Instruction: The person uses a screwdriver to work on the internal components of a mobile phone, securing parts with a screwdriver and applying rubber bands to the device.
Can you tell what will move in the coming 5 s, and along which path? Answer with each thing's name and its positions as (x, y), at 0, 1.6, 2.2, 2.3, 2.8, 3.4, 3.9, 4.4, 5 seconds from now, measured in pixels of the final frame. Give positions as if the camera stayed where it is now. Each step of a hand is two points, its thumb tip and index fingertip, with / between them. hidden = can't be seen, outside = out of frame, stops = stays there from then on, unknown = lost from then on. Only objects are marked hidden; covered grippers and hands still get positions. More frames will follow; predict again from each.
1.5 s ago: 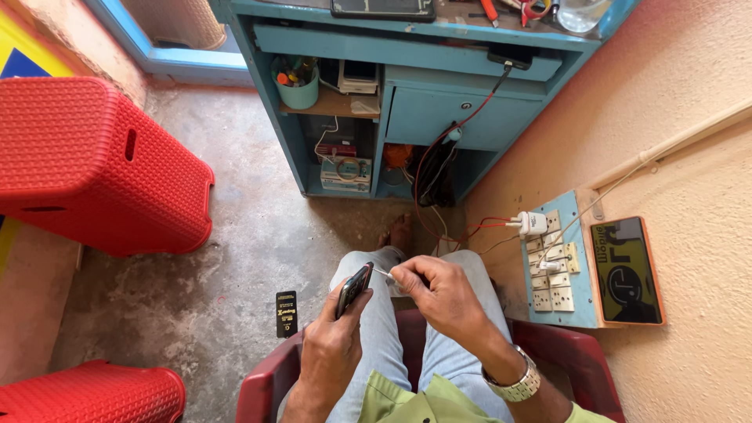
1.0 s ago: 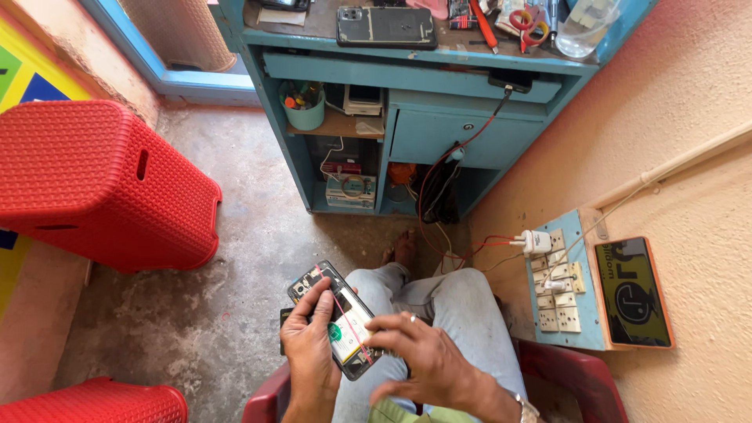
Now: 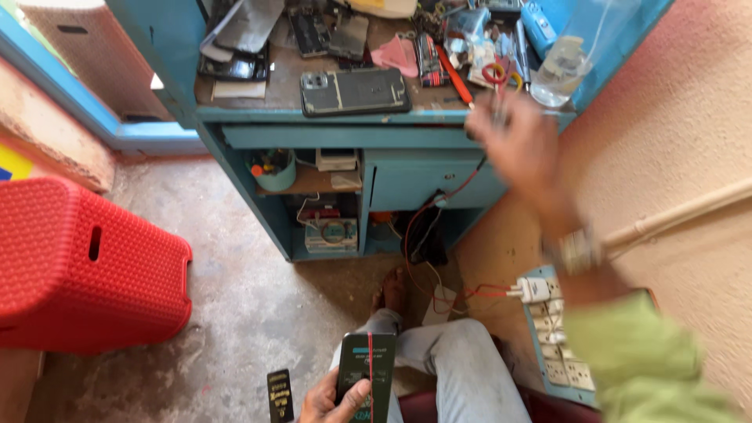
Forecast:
opened black smartphone with red band: (365, 381) (352, 359) (356, 372) (356, 374) (360, 389) outside outside outside outside
small precision screwdriver: (497, 112) hidden hidden hidden (475, 214) outside outside outside outside
yellow rubber band: hidden hidden hidden hidden (424, 238) outside outside outside outside
left hand: (364, 383)/(367, 365) (358, 332)/(355, 318) (346, 317)/(344, 305) (343, 318)/(341, 305) (352, 388)/(352, 359) outside outside outside outside
right hand: (476, 120)/(485, 112) (452, 5)/(466, 1) (437, 27)/(451, 12) (436, 23)/(449, 9) (425, 237)/(428, 226) outside outside outside outside

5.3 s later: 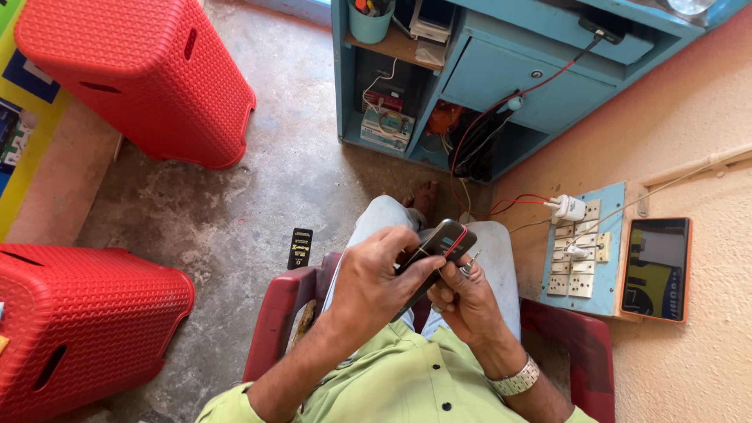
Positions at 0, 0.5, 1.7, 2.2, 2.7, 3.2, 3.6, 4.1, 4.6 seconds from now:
opened black smartphone with red band: (429, 261) (421, 261) (376, 261) (406, 247) (394, 277) (391, 273) (402, 280) (410, 280) (419, 252)
small precision screwdriver: (466, 269) (469, 268) (534, 239) (420, 327) (483, 289) (492, 301) (501, 312) (558, 249) (485, 275)
yellow rubber band: (423, 251) (412, 252) (432, 257) (394, 283) (411, 267) (411, 258) (411, 268) (428, 276) (433, 252)
left hand: (437, 260)/(415, 254) (427, 272)/(429, 234) (376, 256)/(411, 255) (382, 266)/(396, 236) (400, 279)/(414, 272) (394, 262)/(415, 257) (401, 268)/(428, 267) (408, 289)/(435, 276) (397, 267)/(415, 230)
right hand: (454, 266)/(441, 263) (450, 264)/(441, 257) (530, 230)/(510, 240) (402, 327)/(398, 308) (443, 287)/(449, 272) (455, 275)/(467, 261) (457, 295)/(499, 293) (519, 262)/(524, 267) (435, 285)/(439, 228)

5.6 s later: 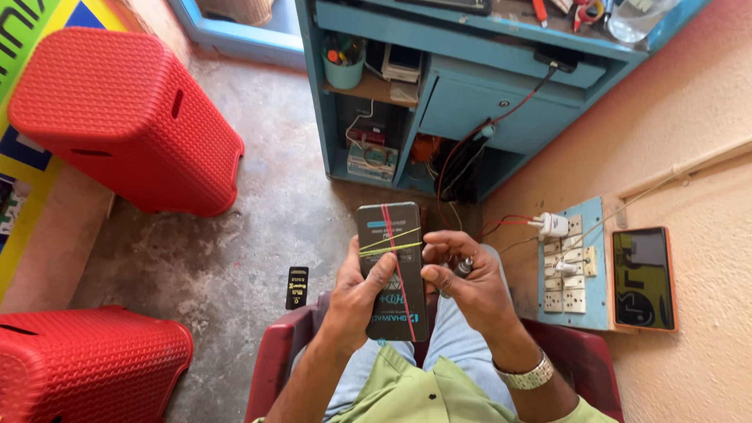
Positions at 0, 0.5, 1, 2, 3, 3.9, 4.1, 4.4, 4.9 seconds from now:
opened black smartphone with red band: (394, 271) (395, 278) (397, 259) (414, 257) (417, 260) (425, 270) (425, 269) (425, 269) (397, 270)
small precision screwdriver: (463, 268) (466, 268) (453, 278) (469, 264) (471, 263) (478, 267) (479, 267) (484, 268) (484, 280)
yellow rubber band: (391, 244) (395, 254) (394, 243) (413, 245) (416, 251) (423, 258) (423, 260) (427, 270) (402, 282)
left hand: (388, 257)/(389, 239) (391, 263)/(393, 250) (399, 251)/(383, 225) (417, 271)/(382, 256) (411, 282)/(378, 257) (423, 290)/(388, 270) (422, 293)/(388, 275) (424, 294)/(392, 284) (401, 287)/(386, 260)
right hand: (429, 273)/(427, 240) (430, 281)/(428, 252) (417, 282)/(430, 243) (436, 268)/(448, 237) (440, 270)/(453, 241) (450, 273)/(462, 247) (451, 273)/(462, 249) (454, 273)/(465, 254) (458, 279)/(450, 256)

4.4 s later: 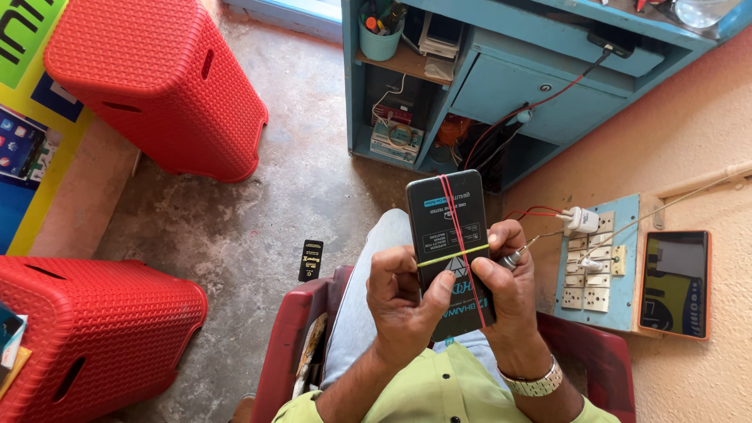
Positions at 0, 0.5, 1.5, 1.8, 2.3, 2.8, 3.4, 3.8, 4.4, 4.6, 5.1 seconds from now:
opened black smartphone with red band: (451, 254) (421, 253) (415, 231) (402, 226) (395, 244) (388, 235) (392, 229) (414, 235) (420, 266) (419, 267) (416, 271)
small precision screwdriver: (512, 258) (508, 271) (477, 276) (491, 240) outside outside (549, 27) (464, 230) (458, 254) (458, 254) (462, 264)
yellow rubber band: (452, 255) (425, 265) (425, 235) (410, 226) (401, 245) (394, 236) (396, 230) (423, 239) (426, 269) (426, 271) (424, 276)
left hand: (448, 279)/(416, 266) (423, 271)/(410, 242) (417, 221)/(431, 200) (397, 203)/(418, 197) (392, 223)/(411, 219) (381, 215)/(395, 206) (385, 210)/(388, 198) (413, 221)/(381, 177) (418, 246)/(428, 241) (418, 247)/(428, 245) (420, 253)/(427, 249)
right hand: (480, 260)/(494, 242) (483, 268)/(475, 245) (452, 275)/(439, 277) (483, 236)/(478, 222) outside outside (539, 28)/(543, 15) (452, 235)/(448, 223) (450, 254)/(444, 247) (449, 256)/(443, 248) (449, 268)/(446, 250)

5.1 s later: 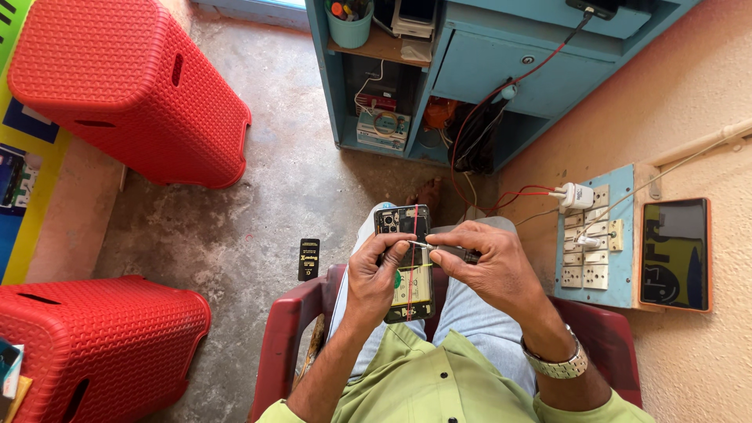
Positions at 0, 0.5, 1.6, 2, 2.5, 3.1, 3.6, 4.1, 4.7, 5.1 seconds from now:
opened black smartphone with red band: (404, 263) (404, 266) (404, 272) (402, 263) (393, 246) (389, 240) stops
small precision screwdriver: (450, 251) (453, 240) (456, 237) (453, 240) (437, 234) stops
left hand: (406, 243)/(413, 239) (405, 247)/(411, 242) (410, 255)/(412, 249) (412, 259)/(414, 249) (405, 261)/(405, 246) (394, 262)/(402, 242) (397, 259)/(400, 243) (398, 257)/(398, 243) (396, 259)/(398, 244) (392, 256)/(395, 241)
right hand: (436, 257)/(432, 238) (444, 245)/(441, 226) (443, 241)/(444, 221) (439, 241)/(441, 222) (431, 235)/(437, 221) (424, 232)/(433, 214) (424, 230)/(435, 205) (427, 224)/(434, 206) (426, 227)/(432, 208) (420, 233)/(431, 220)

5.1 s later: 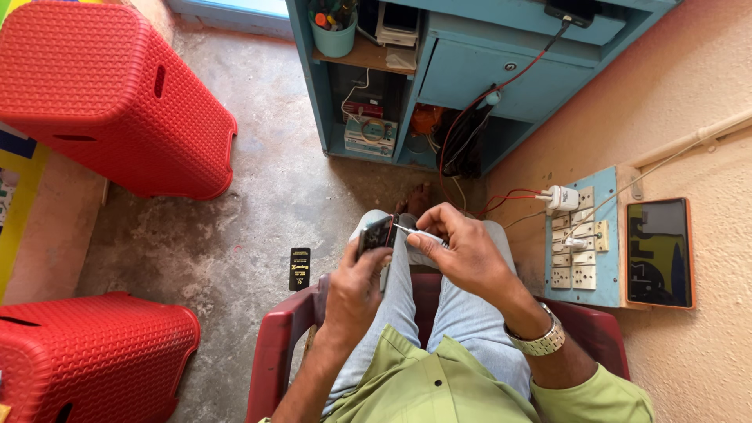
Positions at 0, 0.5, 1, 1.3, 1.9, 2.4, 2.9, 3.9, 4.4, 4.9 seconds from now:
opened black smartphone with red band: (377, 247) (381, 267) (384, 271) (385, 272) (384, 270) (381, 271) (379, 272) (373, 244) (372, 238) (379, 234)
small precision screwdriver: (424, 236) (431, 251) (430, 255) (430, 255) (448, 246) (435, 257) (427, 259) (407, 251) (415, 253) (416, 243)
left hand: (385, 262)/(388, 247) (380, 249)/(386, 243) (376, 251)/(387, 245) (380, 254)/(389, 248) (388, 260)/(364, 212) (391, 262)/(333, 209) (384, 261)/(330, 211) (378, 255)/(335, 213) (379, 249)/(338, 210) (386, 245)/(346, 204)
right hand: (413, 239)/(423, 225) (418, 262)/(421, 242) (418, 264)/(420, 244) (416, 265)/(417, 244) (438, 254)/(441, 234) (423, 264)/(427, 243) (416, 266)/(421, 247) (404, 253)/(411, 240) (402, 255)/(408, 234) (410, 241)/(416, 221)

